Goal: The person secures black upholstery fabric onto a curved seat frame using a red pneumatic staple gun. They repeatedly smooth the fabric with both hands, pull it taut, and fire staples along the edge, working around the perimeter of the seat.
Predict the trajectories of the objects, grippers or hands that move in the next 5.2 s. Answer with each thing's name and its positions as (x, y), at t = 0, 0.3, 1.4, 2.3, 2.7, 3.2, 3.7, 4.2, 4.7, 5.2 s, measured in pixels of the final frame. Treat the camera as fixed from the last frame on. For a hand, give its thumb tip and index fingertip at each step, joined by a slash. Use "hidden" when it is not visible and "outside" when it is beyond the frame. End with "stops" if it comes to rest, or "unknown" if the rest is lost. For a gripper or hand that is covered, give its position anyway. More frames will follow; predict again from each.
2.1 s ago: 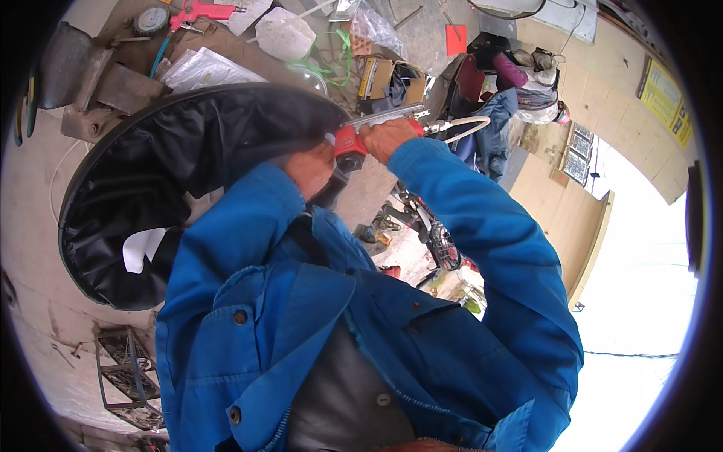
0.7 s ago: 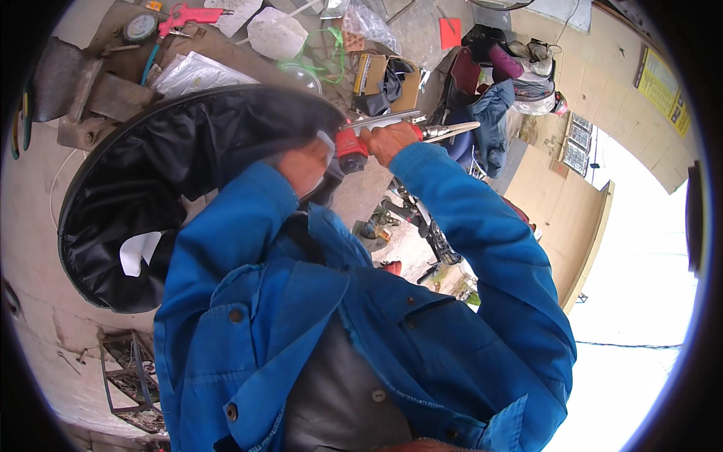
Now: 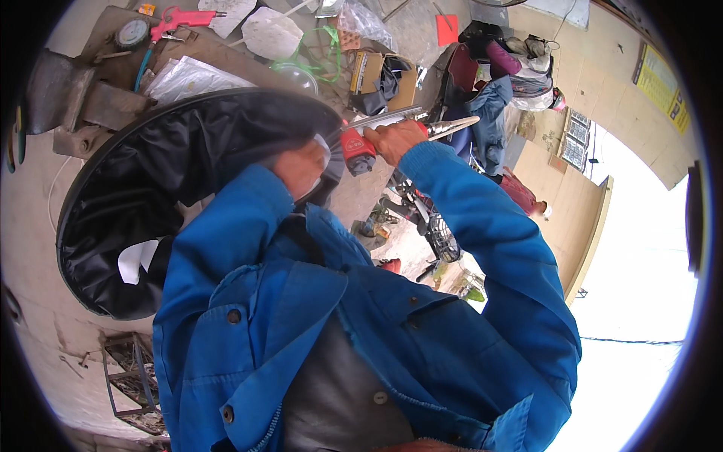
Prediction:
seat with black upholstery cover: (183, 181) (181, 180) (206, 170) (261, 165) (248, 162) (251, 161) (248, 158) (231, 148) (253, 162) (251, 157)
red pneumatic staple gun: (376, 136) (370, 134) (363, 180) (358, 186) stops
left hand: (312, 168)/(318, 157) (312, 168)/(318, 157) (294, 170)/(301, 146) (290, 166)/(256, 166) (275, 172)/(244, 150) (289, 141)/(286, 135) (306, 143)/(305, 139) (286, 134)/(280, 123) (319, 152)/(307, 155) (306, 147)/(297, 153)
right hand: (379, 143)/(372, 137) (374, 139)/(369, 137) (358, 195)/(369, 170) (315, 163)/(322, 149) (312, 158)/(319, 144) (309, 156)/(318, 143) (300, 152)/(311, 139) (299, 153)/(309, 139) (318, 162)/(320, 147) (319, 157)/(312, 144)

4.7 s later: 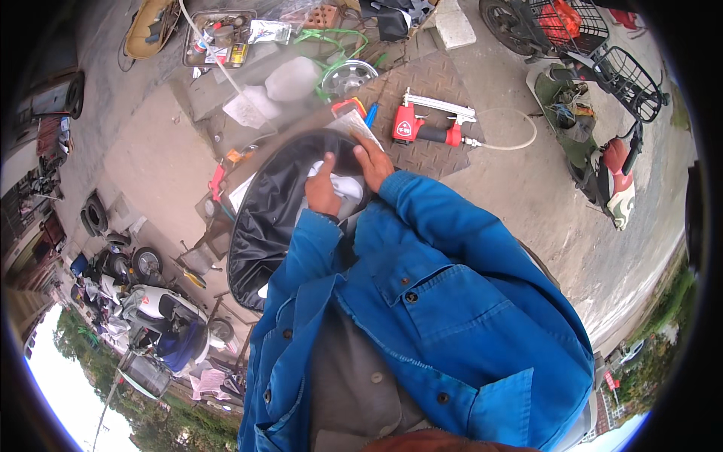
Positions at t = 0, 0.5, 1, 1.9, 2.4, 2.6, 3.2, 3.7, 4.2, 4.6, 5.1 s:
seat with black upholstery cover: (288, 212) (288, 209) (287, 211) (287, 215) (285, 214) (286, 214) (283, 208) (280, 201) (295, 219) (298, 222) (305, 220)
red pneumatic staple gun: (428, 122) (428, 122) (428, 122) (428, 122) (428, 122) (428, 122) hidden hidden (431, 121) (446, 106) (396, 112)
left hand: (331, 156)/(335, 161) (322, 161)/(330, 165) (326, 170)/(333, 174) (340, 171)/(332, 167) (333, 167)/(324, 165) (334, 168)/(325, 167) (326, 172)/(318, 171) (313, 174)/(306, 172) (332, 161)/(326, 156) (340, 156)/(337, 151) (348, 152)/(345, 145)
right hand: (357, 150)/(356, 133) (355, 145)/(353, 134) (357, 144)/(356, 134) (330, 144)/(337, 128) (329, 145)/(334, 124) (326, 142)/(335, 122) (331, 148)/(333, 127) (313, 144)/(320, 124) (388, 129)/(392, 103) (445, 134)/(439, 98) (389, 126)/(367, 119)

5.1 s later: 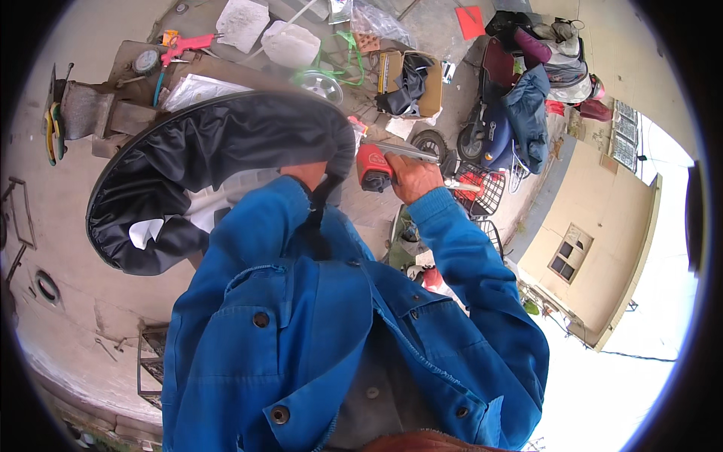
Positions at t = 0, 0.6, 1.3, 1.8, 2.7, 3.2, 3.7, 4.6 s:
red pneumatic staple gun: (392, 166) (377, 147) (362, 132) (385, 157) (365, 141) (386, 164) (374, 155) (390, 173)
right hand: (394, 174)/(389, 157) (384, 150)/(381, 144) (368, 134)/(368, 129) (388, 161)/(384, 155) (373, 146)/(371, 141) (386, 168)/(379, 156) (379, 159)/(379, 154) (389, 176)/(382, 163)

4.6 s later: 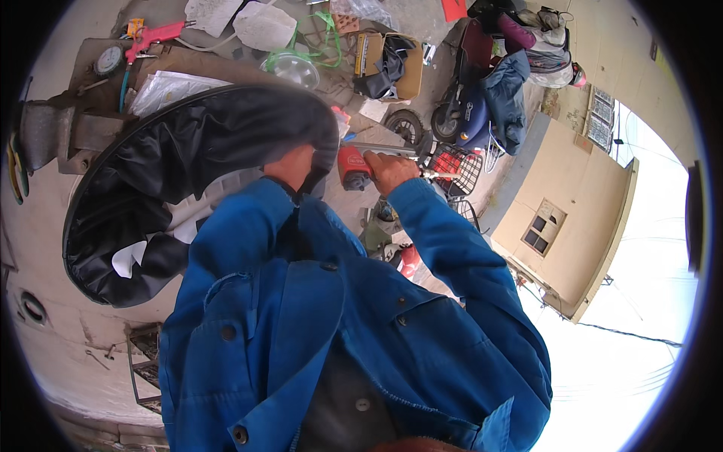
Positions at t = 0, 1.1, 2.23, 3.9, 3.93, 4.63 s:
seat with black upholstery cover: (190, 181) (194, 177) (213, 177) (257, 164) (266, 168) (254, 157)
left hand: (309, 144)/(307, 137) (298, 161)/(290, 152) (205, 183)/(201, 170) (214, 219)/(198, 227) (211, 223)/(190, 230) (153, 152)/(142, 141)
right hand: (374, 168)/(366, 155) (359, 175)/(370, 153) (346, 163)/(351, 150) (318, 173)/(317, 156) (317, 172)/(317, 157) (319, 199)/(339, 175)

